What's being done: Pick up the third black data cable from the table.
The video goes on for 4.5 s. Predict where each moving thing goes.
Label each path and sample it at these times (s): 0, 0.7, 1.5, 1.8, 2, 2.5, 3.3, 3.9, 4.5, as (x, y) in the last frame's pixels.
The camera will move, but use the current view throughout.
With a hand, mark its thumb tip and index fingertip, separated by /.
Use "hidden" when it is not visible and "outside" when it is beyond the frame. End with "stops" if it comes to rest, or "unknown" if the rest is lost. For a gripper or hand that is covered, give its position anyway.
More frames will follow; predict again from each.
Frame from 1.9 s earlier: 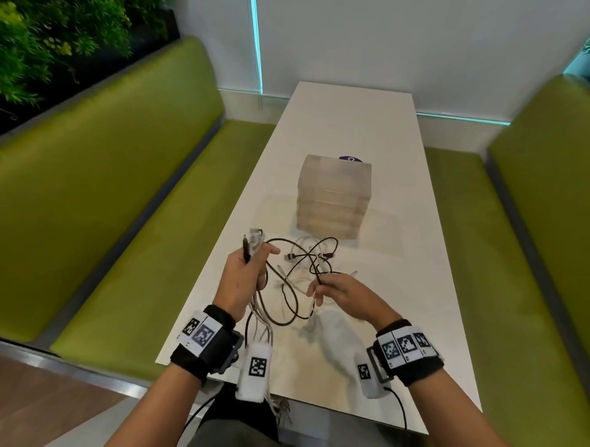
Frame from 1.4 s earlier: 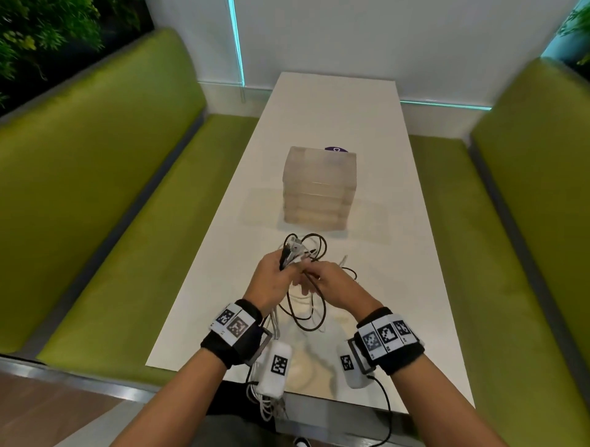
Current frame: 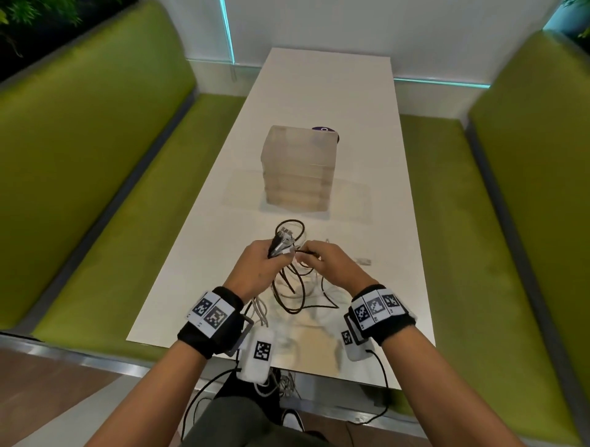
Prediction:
bundle of black and white cables: (275, 258) (264, 294) (206, 279) (192, 274) (194, 274) (201, 272) (215, 246) (208, 231) (216, 231)
black data cable: (302, 258) (291, 277) (291, 277) (291, 277) (291, 277) (291, 273) (251, 260) (269, 234) (258, 236)
left hand: (293, 251)/(280, 262) (295, 308)/(290, 314) (222, 249)/(227, 266) (207, 241)/(214, 258) (212, 243)/(215, 259) (218, 242)/(221, 259) (224, 213)/(230, 224) (216, 197)/(221, 210) (226, 199)/(231, 211)
right hand: (298, 258)/(299, 262) (286, 274)/(276, 277) (276, 406)/(254, 379) (257, 400)/(257, 380) (279, 357)/(275, 348) (288, 308)/(289, 305) (293, 302)/(292, 306) (332, 251)/(329, 258) (305, 301)/(324, 310)

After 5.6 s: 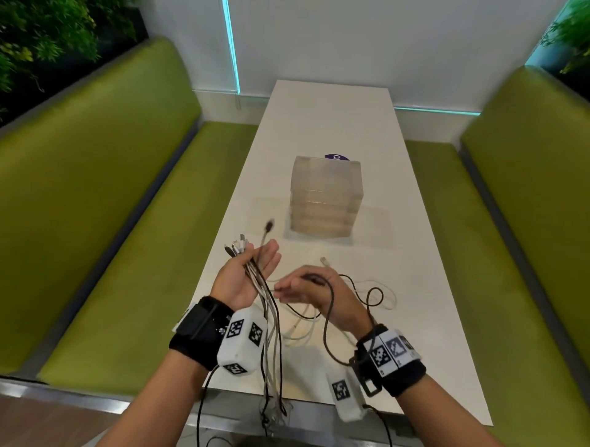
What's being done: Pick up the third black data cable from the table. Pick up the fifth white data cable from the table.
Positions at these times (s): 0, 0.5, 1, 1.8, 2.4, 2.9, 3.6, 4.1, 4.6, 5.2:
bundle of black and white cables: (255, 275) (258, 272) (241, 263) (266, 309) (277, 300) (253, 294) (235, 288) (262, 284) (254, 272) (260, 305)
black data cable: (329, 300) (335, 298) (318, 304) (331, 333) (323, 314) (298, 322) (291, 285) (286, 269) (284, 276) (286, 312)
left hand: (253, 244)/(270, 244) (254, 234)/(265, 244) (236, 227)/(246, 238) (297, 318)/(284, 320) (302, 281)/(299, 295) (271, 268)/(272, 283) (257, 260)/(245, 273) (289, 263)/(276, 274) (274, 251)/(259, 264) (291, 295)/(282, 301)
right hand: (290, 282)/(279, 284) (300, 284)/(293, 282) (329, 366)/(328, 371) (311, 316)/(312, 322) (293, 316)/(298, 335) (318, 284)/(320, 303) (336, 284)/(332, 292) (314, 272)/(312, 280) (320, 284)/(318, 289) (309, 295)/(293, 261)

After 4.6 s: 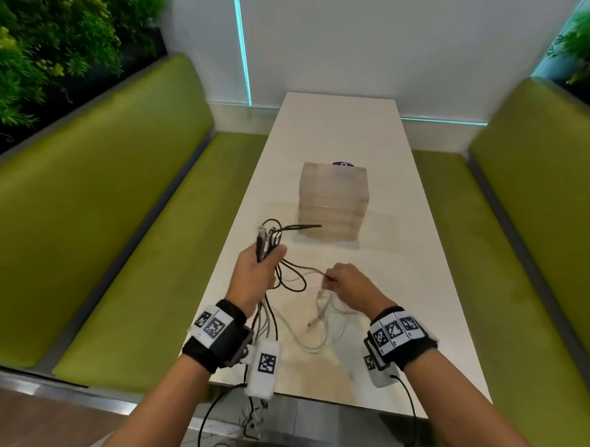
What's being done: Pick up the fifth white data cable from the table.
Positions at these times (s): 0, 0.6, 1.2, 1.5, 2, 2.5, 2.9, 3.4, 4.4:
bundle of black and white cables: (263, 267) (268, 298) (277, 309) (280, 306) (257, 305) (235, 285) (245, 287) (246, 289) (286, 293)
black data cable: (291, 267) (293, 293) (307, 308) (303, 309) (316, 298) (311, 394) (290, 434) (295, 386) hidden
white data cable: (309, 323) (309, 323) (309, 323) (309, 323) (309, 323) (309, 323) (309, 323) (309, 323) (326, 324)
left hand: (282, 248)/(268, 259) (298, 289)/(289, 295) (311, 306)/(296, 303) (312, 298)/(296, 306) (285, 293)/(289, 272) (250, 254)/(251, 268) (259, 253)/(260, 272) (261, 254)/(259, 273) (312, 275)/(309, 289)
right hand: (325, 283)/(324, 289) (315, 289)/(299, 256) (326, 287)/(324, 282) (301, 311)/(299, 319) (312, 300)/(313, 304) (323, 406)/(318, 403) (340, 411)/(302, 402) (308, 378)/(287, 370) (324, 268)/(319, 272)

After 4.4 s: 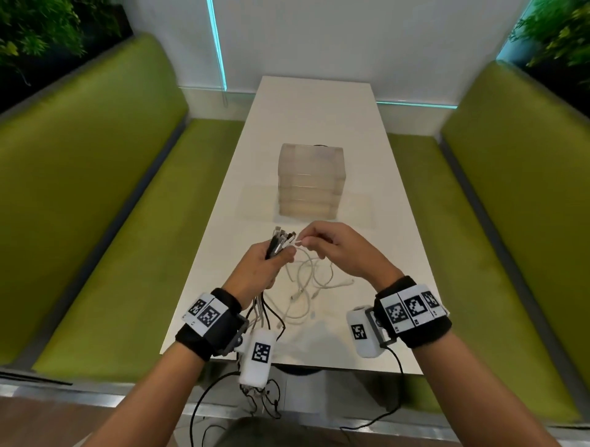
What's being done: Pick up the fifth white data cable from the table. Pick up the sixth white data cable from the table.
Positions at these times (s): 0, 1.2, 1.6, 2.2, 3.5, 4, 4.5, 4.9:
bundle of black and white cables: (269, 265) (252, 261) (232, 255) (177, 248) (220, 269) (282, 258) (274, 270) (220, 257)
white data cable: (302, 269) (263, 260) (239, 271) (193, 287) hidden hidden hidden hidden
white data cable: (321, 281) (321, 281) (321, 281) (280, 274) (297, 274) (312, 269) (301, 267) (279, 271)
left hand: (293, 248)/(290, 261) (256, 227)/(276, 230) (225, 219)/(243, 229) (165, 207)/(186, 218) (228, 232)/(234, 252) (293, 225)/(307, 238) (286, 241)/(299, 253) (224, 221)/(234, 232)
right hand: (304, 240)/(300, 244) (275, 248)/(256, 231) (250, 274)/(258, 257) (298, 292)/(300, 302) (353, 298)/(342, 294) (324, 255)/(311, 250) (293, 226)/(309, 212) (279, 302)/(281, 304)

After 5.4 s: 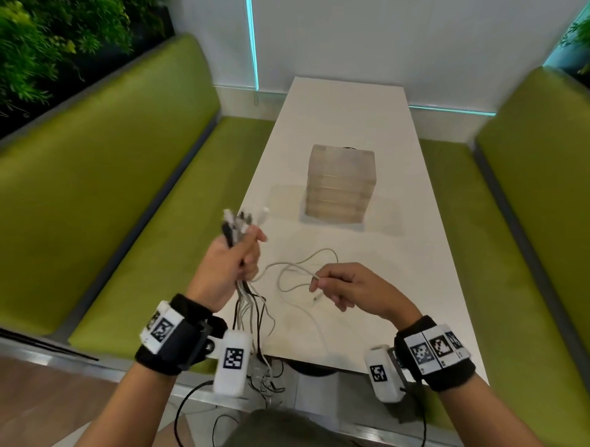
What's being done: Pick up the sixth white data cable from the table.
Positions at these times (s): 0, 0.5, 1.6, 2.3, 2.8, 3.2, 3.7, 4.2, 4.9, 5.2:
bundle of black and white cables: (240, 261) (217, 249) (253, 264) (268, 270) (276, 290) (255, 271) (243, 286) (254, 274) (283, 273) (290, 286)
white data cable: (297, 269) (294, 261) (309, 269) (321, 289) (347, 307) (309, 278) (321, 326) (317, 347) hidden hidden
left hand: (254, 227)/(264, 241) (226, 214)/(232, 229) (275, 238)/(275, 248) (297, 250)/(291, 260) (317, 294)/(311, 300) (286, 258)/(293, 262) (265, 260)/(268, 275) (276, 239)/(280, 252) (301, 236)/(302, 259) (311, 249)/(311, 280)
right hand: (317, 280)/(312, 290) (327, 303)/(332, 314) (328, 292)/(330, 301) (304, 335)/(301, 339) (317, 289)/(313, 298) (311, 355)/(307, 353) (385, 308)/(377, 282) (332, 368)/(325, 385) (302, 314)/(285, 278) (278, 312)/(279, 327)

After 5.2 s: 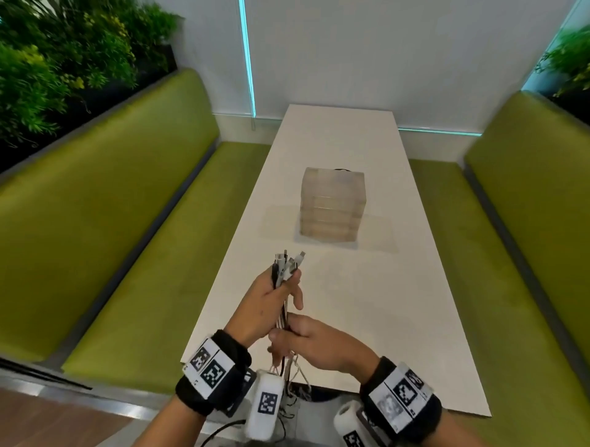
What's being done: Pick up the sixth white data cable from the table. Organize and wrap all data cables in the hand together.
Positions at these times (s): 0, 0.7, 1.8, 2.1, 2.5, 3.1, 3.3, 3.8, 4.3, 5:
bundle of black and white cables: (281, 304) (300, 325) (353, 173) (363, 164) (346, 158) (341, 178) (333, 164) (329, 181) (331, 195) (343, 202)
left hand: (300, 267)/(300, 297) (306, 282)/(326, 299) (369, 170)/(370, 191) (378, 173)/(373, 191) (356, 138)/(359, 164) (352, 172)/(362, 188) (344, 149)/(351, 167) (326, 133)/(343, 129) (340, 128)/(346, 155) (338, 155)/(348, 164)
right hand: (269, 330)/(270, 345) (291, 347)/(301, 366) (340, 125)/(326, 138) (357, 91)/(379, 103) (358, 88)/(372, 84) (364, 134)/(377, 143) (371, 117)/(385, 129) (316, 187)/(332, 205) (321, 197)/(314, 217) (331, 191)/(323, 210)

